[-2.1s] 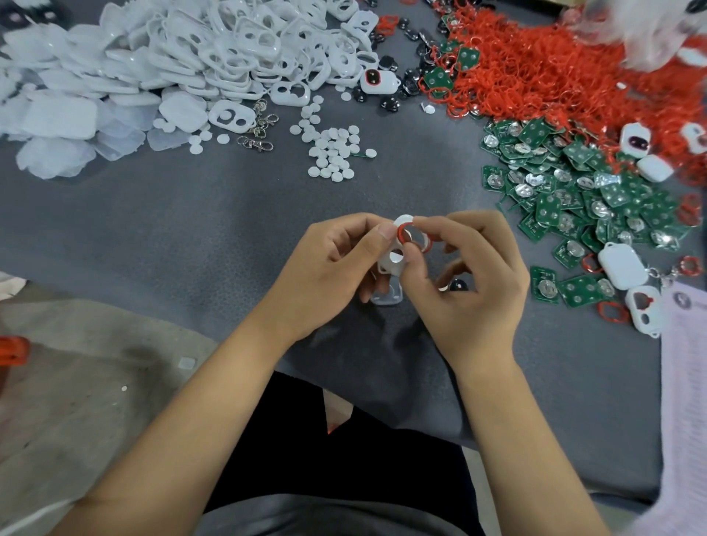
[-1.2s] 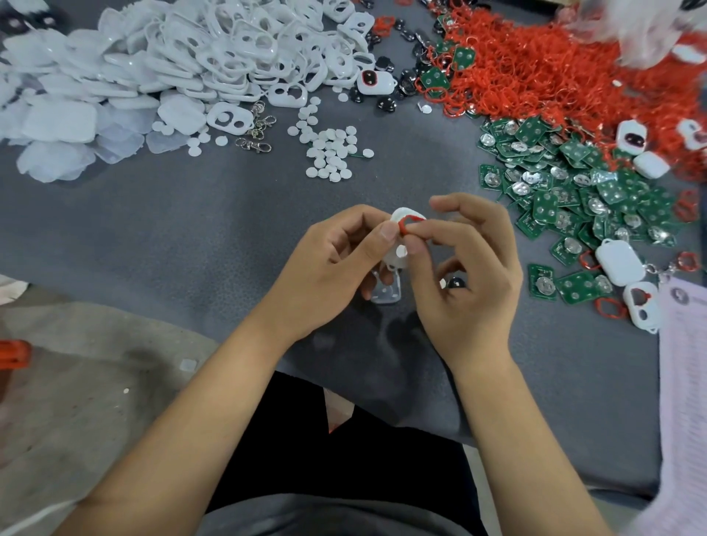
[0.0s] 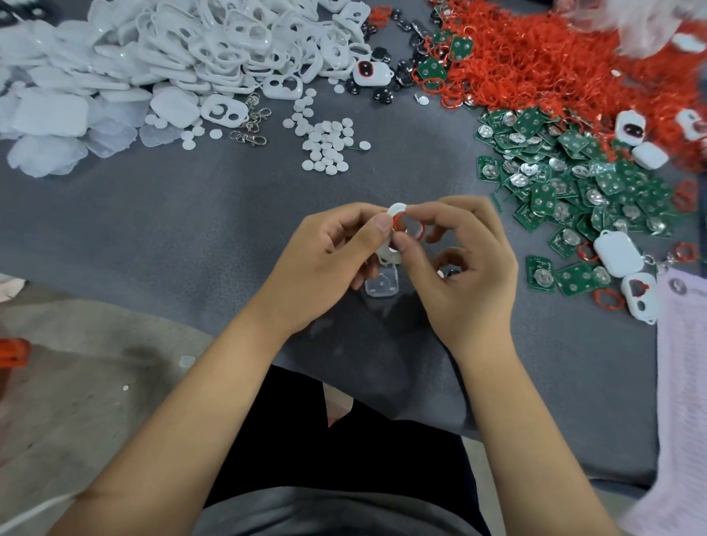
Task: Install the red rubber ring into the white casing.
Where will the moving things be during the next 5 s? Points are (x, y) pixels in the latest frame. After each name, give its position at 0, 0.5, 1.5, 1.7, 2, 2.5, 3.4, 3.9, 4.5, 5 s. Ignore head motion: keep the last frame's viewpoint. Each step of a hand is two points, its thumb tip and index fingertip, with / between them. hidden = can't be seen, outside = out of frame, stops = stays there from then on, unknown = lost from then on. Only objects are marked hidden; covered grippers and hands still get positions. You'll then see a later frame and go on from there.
white casing front with two holes: (392, 232) (391, 236) (387, 236) (384, 237) (387, 232) (375, 215) (389, 223) (388, 221) (371, 218) (370, 235)
red rubber ring: (408, 225) (407, 226) (399, 227) (398, 233) (400, 225) (379, 201) (392, 203) (390, 204) (369, 191) (394, 195)
left hand: (384, 217)/(404, 226) (386, 220)/(400, 240) (384, 214)/(404, 234) (380, 218)/(398, 243) (377, 214)/(397, 239) (355, 196)/(387, 213) (382, 212)/(383, 183) (378, 208)/(376, 191) (366, 198)/(366, 198) (383, 210)/(372, 186)
right hand: (403, 233)/(408, 218) (399, 235)/(413, 212) (399, 240)/(409, 216) (391, 245)/(406, 222) (392, 242)/(412, 216) (400, 200)/(374, 201) (407, 201)/(390, 204) (406, 206)/(380, 204) (398, 202)/(399, 186) (405, 192)/(402, 200)

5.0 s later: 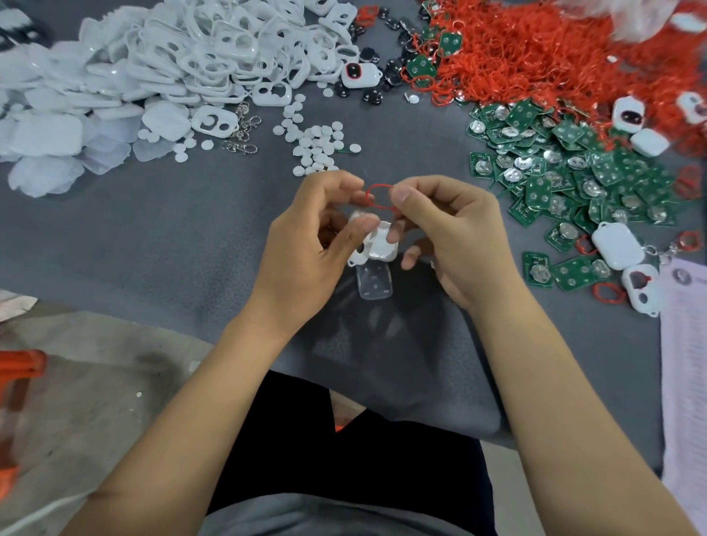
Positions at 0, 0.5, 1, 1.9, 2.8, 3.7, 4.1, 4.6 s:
white casing front with two holes: (360, 239) (346, 247) (355, 229) (356, 201) (360, 213) (362, 221) (366, 214) (376, 226)
red rubber ring: (382, 198) (360, 205) (369, 193) (365, 198) (371, 205) (373, 207) (364, 201) (372, 210)
left hand: (372, 213)/(359, 191) (348, 198)/(358, 211) (351, 210)/(349, 178) (348, 184)/(360, 194) (355, 204)/(367, 208) (353, 203)/(371, 198) (346, 202)/(368, 201) (373, 224)/(384, 204)
right hand: (394, 194)/(391, 203) (365, 219)/(364, 188) (367, 205)/(376, 184) (366, 210)/(373, 193) (369, 217)/(378, 196) (367, 223)/(371, 194) (382, 203)/(370, 212) (387, 200)/(374, 230)

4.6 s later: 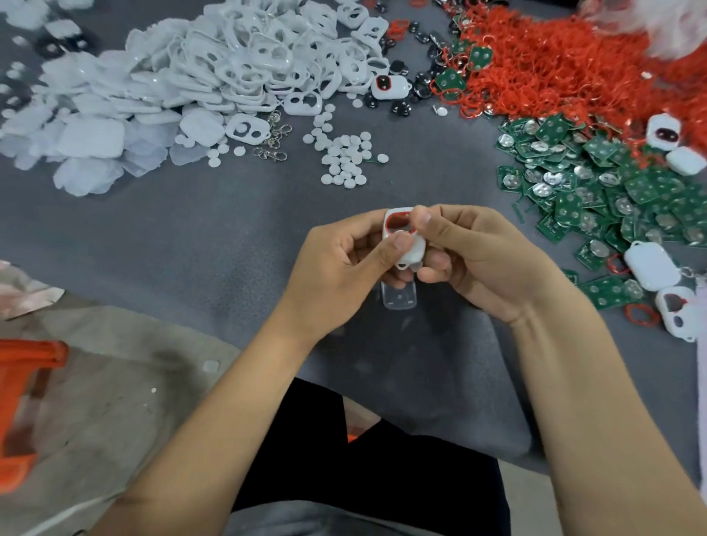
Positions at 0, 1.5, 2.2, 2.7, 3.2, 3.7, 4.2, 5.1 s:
white casing front with two holes: (404, 236) (326, 200) (385, 219) (388, 230) (397, 233) (387, 223) (381, 217) (401, 232)
red rubber ring: (401, 221) (325, 192) (386, 208) (392, 222) (398, 223) (388, 211) (381, 206) (398, 220)
black oval lens: hidden hidden (475, 295) (475, 295) (475, 286) (495, 258) (423, 228) (410, 232)
left hand: (401, 235)/(414, 216) (338, 191)/(334, 185) (388, 221)/(384, 189) (414, 243)/(402, 198) (374, 221)/(411, 229) (393, 234)/(399, 206) (387, 234)/(395, 200) (393, 239)/(404, 221)
right hand: (417, 211)/(402, 241) (387, 222)/(385, 222) (493, 251)/(485, 256) (511, 290)/(498, 264) (478, 293)/(484, 279) (482, 259)/(495, 248) (431, 237)/(431, 217) (423, 240)/(426, 226)

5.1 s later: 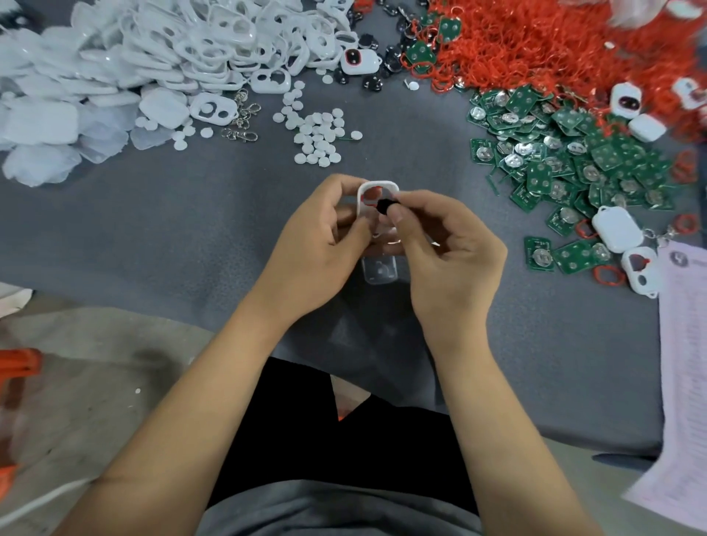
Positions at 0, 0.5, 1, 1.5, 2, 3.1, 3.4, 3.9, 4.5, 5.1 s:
white casing front with two holes: (378, 208) (387, 214) (387, 223) (385, 222) (388, 217) (368, 218) (344, 192) (345, 204) (358, 199) (375, 210)
black oval lens: (387, 206) (384, 207) (386, 213) (383, 210) (389, 205) (354, 187) (345, 182) (348, 192) (348, 192) (363, 207)
small white round button: (439, 248) (439, 248) (439, 248) (439, 248) (439, 248) (439, 248) (439, 248) (428, 230) (412, 205) (416, 212)
left hand: (371, 215)/(380, 196) (378, 220)/(389, 195) (379, 217)/(395, 205) (376, 216)/(388, 203) (380, 212)/(380, 211) (356, 197)/(361, 203) (332, 176)/(348, 179) (343, 191)/(356, 188) (351, 200)/(347, 193) (363, 212)/(377, 204)
right hand: (399, 213)/(402, 199) (397, 210)/(403, 201) (399, 216)/(403, 209) (396, 213)/(400, 205) (399, 212)/(404, 205) (380, 197)/(379, 206) (471, 188)/(452, 200) (445, 243)/(442, 236) (421, 207)/(413, 194) (419, 214)/(426, 191)

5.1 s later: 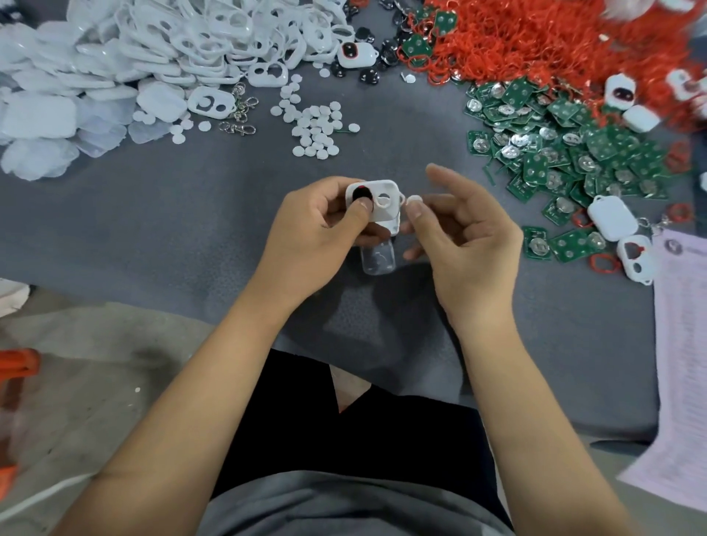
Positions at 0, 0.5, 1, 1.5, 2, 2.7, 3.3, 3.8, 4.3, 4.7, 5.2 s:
white casing front with two holes: (373, 201) (379, 201) (382, 206) (382, 206) (380, 208) (375, 212) (335, 184) (281, 170) (311, 181) (316, 178) (324, 180)
black oval lens: (361, 198) (367, 198) (372, 205) (373, 204) (369, 206) (363, 207) (321, 180) (268, 172) (297, 183) (306, 182) (312, 184)
small white round button: (414, 201) (393, 204) (390, 207) (390, 206) (388, 208) hidden hidden hidden hidden (323, 175) (331, 178)
white casing back cover: (389, 221) hidden hidden hidden hidden hidden (378, 216) (383, 214) (412, 200) (416, 193) (416, 193)
left hand: (362, 203)/(375, 195) (368, 207)/(383, 191) (372, 213)/(385, 196) (372, 212)/(385, 196) (372, 211)/(383, 199) (370, 211)/(380, 202) (336, 185)/(352, 184) (286, 176)/(293, 170) (317, 179)/(326, 172) (303, 186)/(325, 166) (311, 193)/(334, 166)
right hand: (417, 204)/(424, 180) (402, 206)/(401, 207) (399, 209)/(395, 212) (400, 207)/(398, 214) (396, 207)/(395, 216) (390, 207)/(392, 207) (389, 193)/(391, 203) (365, 197)/(369, 187) (404, 194)/(400, 179) (386, 241)/(393, 227) (402, 241)/(394, 219)

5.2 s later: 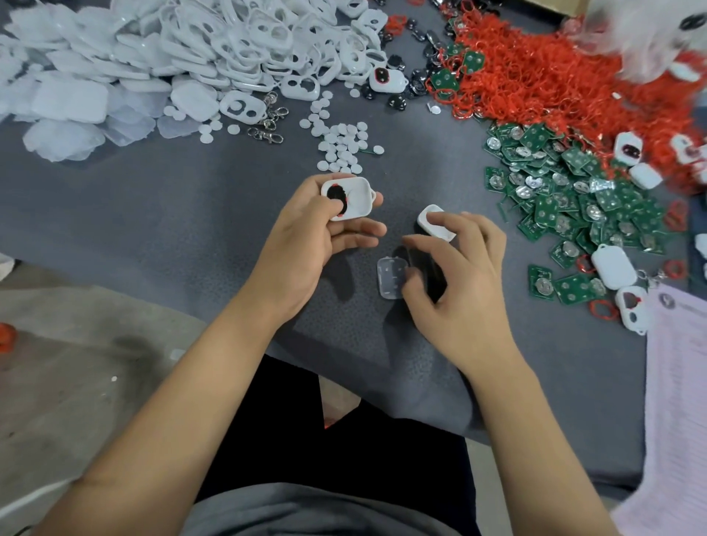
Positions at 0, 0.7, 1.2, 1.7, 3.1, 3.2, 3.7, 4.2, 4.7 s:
white casing front with two holes: (348, 198) (353, 202) (360, 206) stops
black oval lens: (336, 200) (341, 201) (348, 206) (346, 204) (350, 204) (350, 205) (350, 205) (349, 205) (348, 200)
small white round button: (356, 198) (361, 202) (369, 207) hidden hidden hidden hidden hidden hidden
translucent plastic insert: (393, 277) (397, 272) (436, 215) (370, 201) (359, 203) stops
left hand: (334, 210)/(359, 186) (340, 210)/(364, 187) (335, 199)/(368, 191) (335, 197)/(370, 191) (339, 209)/(374, 191) (340, 209)/(375, 191) (344, 209)/(377, 192) (346, 206)/(379, 189) (350, 211)/(375, 189)
right hand: (416, 266)/(410, 243) (416, 260)/(416, 260) (440, 214)/(440, 189) (387, 193)/(379, 191) (375, 191)/(366, 194) (375, 190)/(367, 195) (367, 189)/(366, 199) (363, 189)/(370, 201) (365, 187)/(386, 195)

